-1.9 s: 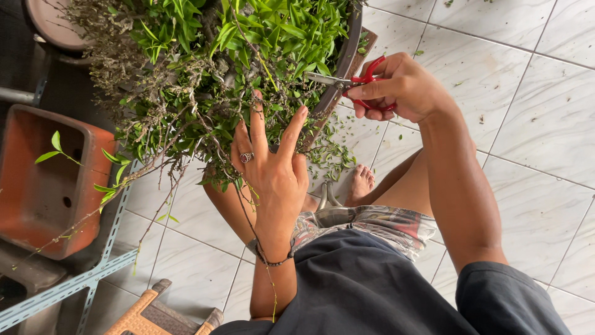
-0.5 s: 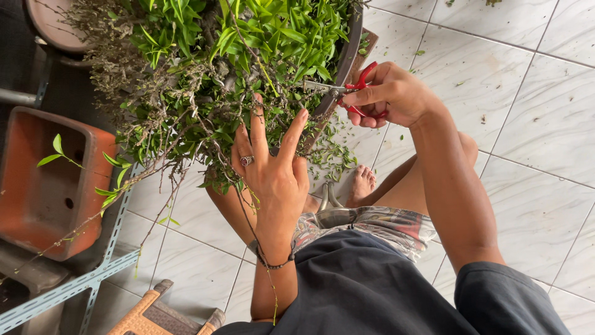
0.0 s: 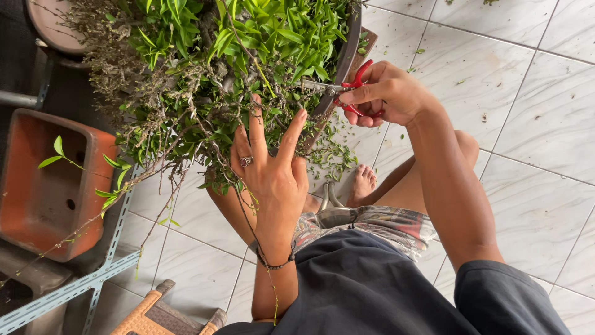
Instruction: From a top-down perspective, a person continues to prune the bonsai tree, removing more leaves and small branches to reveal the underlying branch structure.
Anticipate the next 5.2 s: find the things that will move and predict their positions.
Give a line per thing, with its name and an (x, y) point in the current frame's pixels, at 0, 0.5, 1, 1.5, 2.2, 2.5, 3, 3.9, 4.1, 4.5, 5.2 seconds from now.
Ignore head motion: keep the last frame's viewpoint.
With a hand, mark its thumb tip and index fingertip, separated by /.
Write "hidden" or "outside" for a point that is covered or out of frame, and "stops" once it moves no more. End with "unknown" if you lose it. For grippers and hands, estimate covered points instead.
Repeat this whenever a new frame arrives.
red-handled pruning scissors: (344, 89) (344, 89) (343, 90) (344, 89) (343, 91) (343, 92) (343, 92) (350, 90) (351, 86) (351, 80) (348, 75)
right hand: (344, 105)/(355, 116) (340, 106)/(353, 110) (346, 106)/(347, 89) (354, 90)/(350, 79) (358, 100)/(350, 86) (355, 101)/(350, 87) (356, 101)/(348, 86) (370, 103)/(359, 84) (369, 96)/(358, 82) (372, 89)/(359, 76) (363, 80)/(363, 74)

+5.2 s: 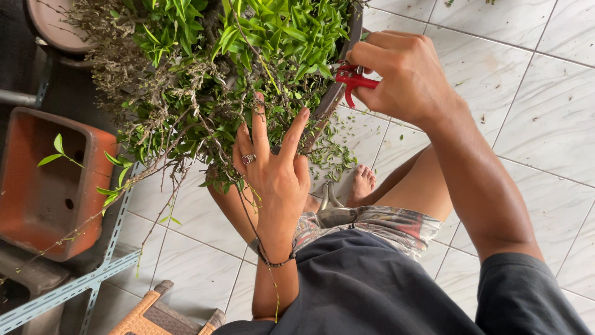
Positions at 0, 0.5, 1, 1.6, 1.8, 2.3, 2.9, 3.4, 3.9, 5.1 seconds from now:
red-handled pruning scissors: (348, 74) (347, 68) (348, 67) (372, 79) (365, 78) (361, 75) (364, 72) (404, 155) (397, 162) (347, 162)
left hand: (292, 157)/(305, 118) (292, 156)/(305, 118) (292, 157)/(305, 118) (292, 157)/(305, 118) (292, 158)/(305, 118) (289, 158)/(305, 119) (286, 160)/(303, 121) (311, 316)/(334, 297) unknown
right hand: (362, 80)/(363, 74) (367, 73)/(366, 61) (368, 69)/(372, 64) (386, 98)/(383, 80) (378, 96)/(375, 82) (365, 92)/(363, 83) (361, 89)/(372, 85) (405, 171)/(407, 150) (399, 179)/(400, 158) (344, 178)/(340, 161)

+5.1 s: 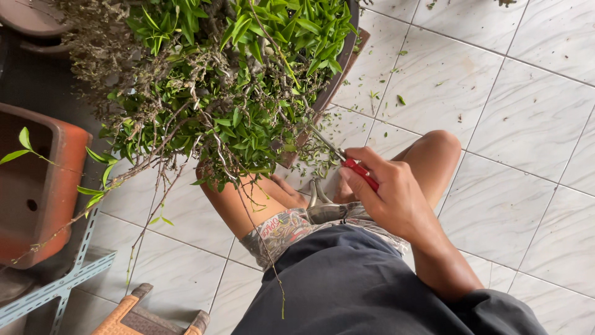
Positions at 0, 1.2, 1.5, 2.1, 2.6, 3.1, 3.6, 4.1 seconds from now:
red-handled pruning scissors: (349, 162) (341, 162) (342, 162) (337, 163) (337, 165) (336, 165) (339, 163) (338, 161)
left hand: outside (325, 185)/(329, 155) (324, 187)/(327, 156) (323, 190)/(323, 157) (326, 192)/(324, 157) (319, 190)/(322, 155) stops
right hand: (346, 177)/(341, 161) (353, 165)/(339, 172) (351, 164)/(339, 172) (341, 169)/(330, 170) (341, 173)/(333, 175) (339, 173)/(329, 174) (352, 168)/(338, 178) (352, 165)/(340, 173)

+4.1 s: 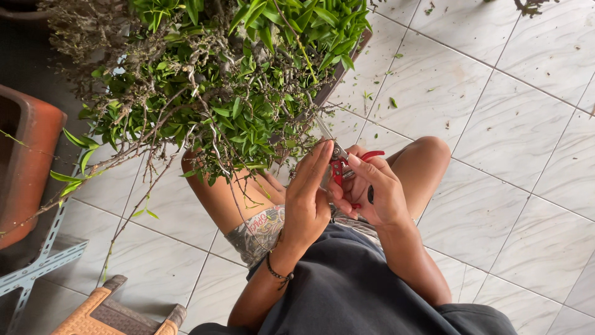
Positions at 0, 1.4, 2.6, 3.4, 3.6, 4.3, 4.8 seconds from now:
red-handled pruning scissors: (341, 157) (353, 160) (353, 161) (353, 160) (353, 160) (347, 155) (338, 151)
left hand: (317, 183)/(332, 149) (336, 176)/(348, 148) (333, 178)/(351, 149) (325, 185)/(352, 147) (324, 186)/(352, 148) (314, 186)/(331, 155) (311, 182)/(321, 151)
right hand: (355, 163)/(342, 170) (365, 166)/(350, 171) (367, 164)/(340, 171) (368, 159)/(343, 174) (366, 160)/(349, 170) (358, 161)/(349, 139) (353, 155)/(340, 135)

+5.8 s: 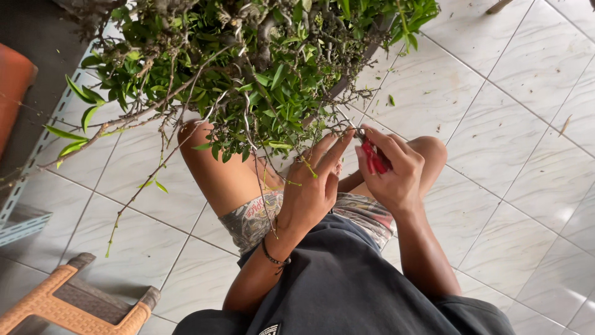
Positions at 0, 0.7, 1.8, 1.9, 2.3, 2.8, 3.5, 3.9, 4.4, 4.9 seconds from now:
red-handled pruning scissors: (367, 144) (367, 167) (380, 166) (377, 166) (383, 180) (357, 186) (331, 192) (331, 175) (327, 165) (321, 161)
left hand: (332, 173)/(352, 139) (315, 157)/(315, 135) (329, 151)/(325, 122) (330, 153)/(330, 124) (333, 167)/(322, 141) (348, 233)/(357, 226) (262, 219)/(271, 215) (296, 183)/(314, 170) (304, 172)/(324, 155) (284, 182)/(297, 165)
right hand: (361, 150)/(365, 133) (367, 182)/(360, 172) (380, 180)/(375, 165) (377, 183)/(373, 167) (379, 195)/(375, 177) (357, 203)/(353, 188) (339, 203)/(323, 197) (344, 185)/(328, 184) (338, 171)/(323, 168) (332, 166)/(315, 164)

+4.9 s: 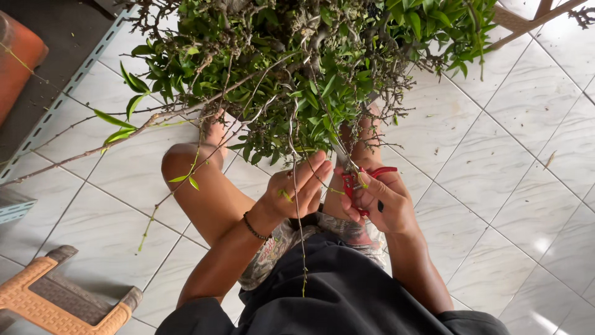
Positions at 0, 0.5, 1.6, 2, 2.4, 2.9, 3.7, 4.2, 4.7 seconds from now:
left hand: (317, 189)/(332, 174) (319, 179)/(336, 159) (321, 177)/(342, 165) (319, 180)/(346, 169) (319, 178)/(346, 166) (318, 178)/(342, 169) (309, 176)/(344, 167) stops
right hand: (364, 178)/(345, 175) (360, 180)/(347, 179) (368, 178)/(338, 186) (367, 176)/(339, 186) (366, 177)/(336, 184) (361, 180)/(346, 180) (361, 171)/(344, 179) (362, 182)/(348, 181) (361, 171)/(347, 172)

